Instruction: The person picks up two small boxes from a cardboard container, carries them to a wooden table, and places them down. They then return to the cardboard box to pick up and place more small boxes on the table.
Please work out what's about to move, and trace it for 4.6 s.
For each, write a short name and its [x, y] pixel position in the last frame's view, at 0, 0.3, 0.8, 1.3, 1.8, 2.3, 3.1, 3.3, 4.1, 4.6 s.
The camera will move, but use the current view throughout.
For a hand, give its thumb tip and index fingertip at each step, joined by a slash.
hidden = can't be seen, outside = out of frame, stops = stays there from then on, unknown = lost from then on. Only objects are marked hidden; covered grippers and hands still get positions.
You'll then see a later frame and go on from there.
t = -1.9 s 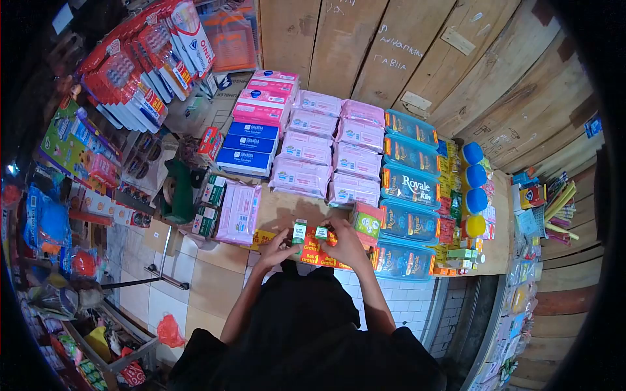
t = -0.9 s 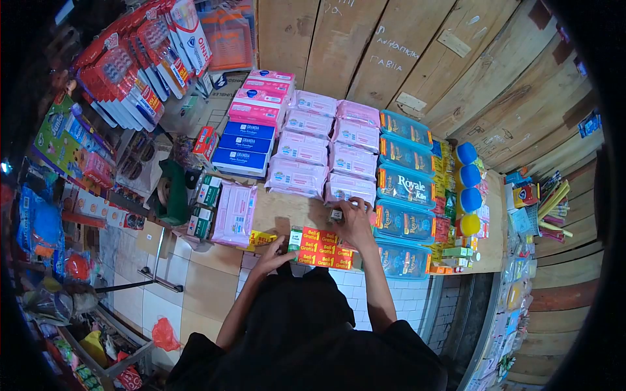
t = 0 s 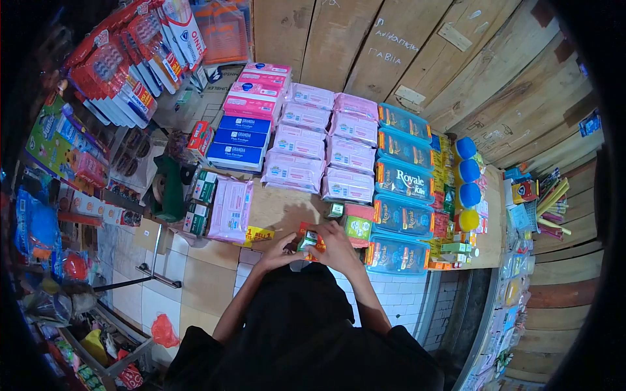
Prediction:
small green and white box: [308, 240] [320, 240] [328, 225] [324, 208] [326, 207] [325, 209] [325, 209] [325, 209] hidden hidden
left hand: [306, 255]/[305, 242] [308, 255]/[307, 236] [311, 254]/[311, 234] [313, 247]/[310, 225] [311, 247]/[308, 227] [303, 268]/[307, 258] [287, 276]/[283, 278] [271, 289]/[265, 285] [333, 289]/[326, 282] [383, 302]/[380, 295]
right hand: [310, 248]/[313, 229] [322, 246]/[324, 230] [328, 230]/[330, 216] [324, 219]/[324, 202] [326, 217]/[327, 197] [292, 249]/[295, 239] [307, 294]/[313, 296] [309, 315]/[313, 310] [327, 335]/[320, 338] [340, 356]/[330, 355]

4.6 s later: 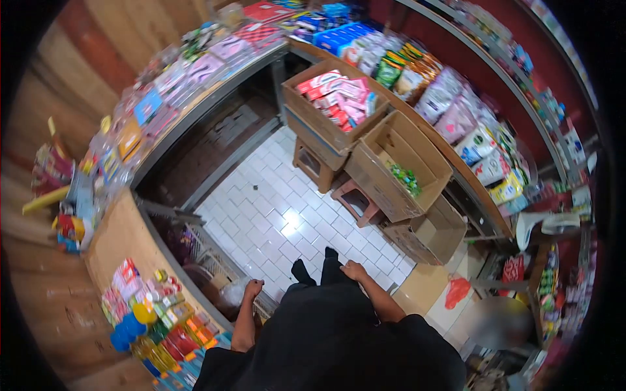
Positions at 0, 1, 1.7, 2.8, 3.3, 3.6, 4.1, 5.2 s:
small green and white box: hidden hidden hidden hidden [403, 184] [402, 175] [390, 149] [387, 150]
left hand: [264, 281]/[262, 286] [319, 212]/[315, 216] [398, 138]/[392, 141] [387, 152]/[384, 149] stops
right hand: [339, 267]/[346, 267] [368, 235]/[370, 238] [387, 164]/[381, 166] [388, 212]/[390, 208] [399, 186]/[399, 183] [397, 172]/[398, 171] [393, 150]/[397, 150] [391, 202]/[394, 202]

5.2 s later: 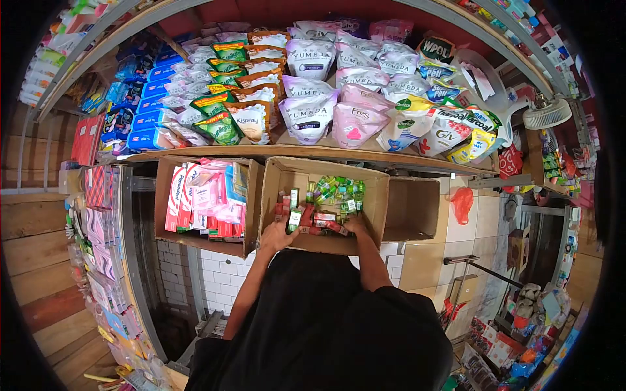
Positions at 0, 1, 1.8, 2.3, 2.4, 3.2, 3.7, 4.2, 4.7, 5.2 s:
small green and white box: [293, 220] [293, 219] [293, 219] [291, 225] [290, 229] [289, 247] [292, 285] [310, 343] [347, 375] [363, 390]
small green and white box: hidden hidden [309, 217] [304, 224] [302, 227] [301, 243] [300, 273] [311, 333] [343, 371] outside
left hand: [301, 229]/[285, 219] [299, 228]/[285, 218] [301, 228]/[287, 218] [296, 235]/[291, 222] [296, 240]/[291, 227] [301, 257]/[293, 244] [305, 289]/[296, 281] [323, 344]/[312, 338] [355, 373]/[348, 370] [364, 388]/[360, 388]
right hand: [342, 225]/[344, 216] [342, 215]/[347, 209] [310, 232]/[307, 220] [303, 242]/[302, 229] [301, 245]/[301, 232] [305, 260]/[299, 244] [312, 285]/[300, 273] [327, 337]/[315, 330] [356, 368]/[347, 368] outside

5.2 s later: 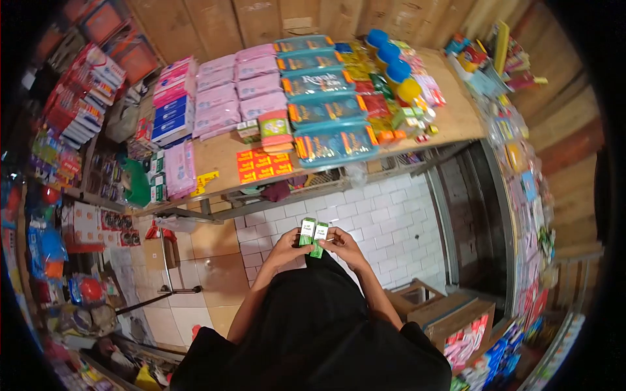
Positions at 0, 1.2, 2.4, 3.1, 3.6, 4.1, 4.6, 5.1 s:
small green and white box: [307, 232] [233, 173] [236, 160] [240, 153] [243, 139] stops
small green and white box: [320, 238] [246, 161] [253, 136] hidden hidden [254, 133] stops
left hand: [313, 248]/[311, 232] [236, 179]/[234, 166] [237, 165]/[236, 156] [242, 161]/[242, 152] [243, 157]/[237, 145] [245, 150]/[231, 130] [249, 149]/[239, 128] [250, 150]/[238, 131]
right hand: [320, 242]/[321, 234] [245, 160]/[245, 148] [250, 137]/[251, 126] [236, 146]/[236, 132] [241, 140]/[238, 129] [250, 138]/[245, 110] stops

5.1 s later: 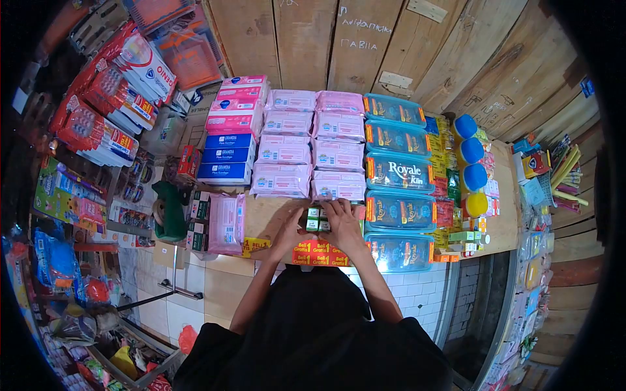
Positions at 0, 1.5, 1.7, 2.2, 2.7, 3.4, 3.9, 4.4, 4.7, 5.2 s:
left hand: [313, 234]/[304, 206] [297, 282]/[296, 280] [293, 285]/[290, 285] [308, 289]/[300, 290] [311, 275]/[303, 272] [378, 304]/[375, 297] [403, 342]/[403, 335] [384, 371]/[385, 366] outside outside
right hand: [321, 235]/[324, 202] [304, 272]/[312, 273] [301, 283]/[308, 283] [315, 296]/[316, 302] [345, 325]/[338, 327] [325, 353]/[316, 352] [328, 355]/[326, 354] [330, 380]/[328, 378] outside outside

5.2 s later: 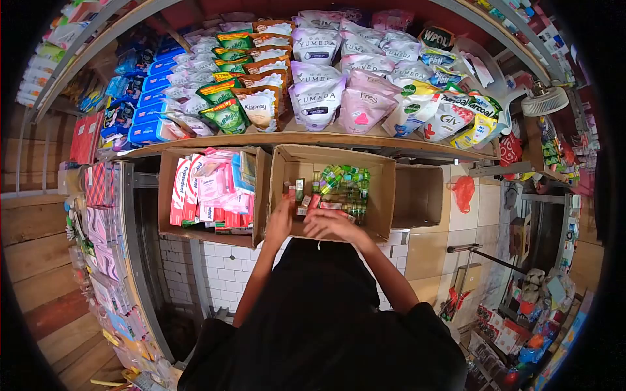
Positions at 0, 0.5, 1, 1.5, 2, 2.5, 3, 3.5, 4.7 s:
small green and white box: [299, 189] [299, 189] [299, 189] [299, 189] [299, 189] [303, 186] [307, 194] [305, 202] [298, 203]
left hand: [291, 206]/[292, 198] [290, 205]/[288, 199] [289, 205]/[289, 199] [290, 207]/[287, 200] [292, 208]/[289, 201] [290, 208]/[288, 202] [292, 205]/[288, 199] [306, 210]/[297, 193] [304, 207]/[291, 199]
right hand: [314, 218]/[307, 223] [307, 212]/[304, 202] [317, 209]/[313, 205] [334, 197]/[334, 187] [306, 189]/[297, 182] [305, 190]/[302, 186] [304, 199]/[307, 184] [309, 203]/[308, 186] [340, 209]/[343, 198]

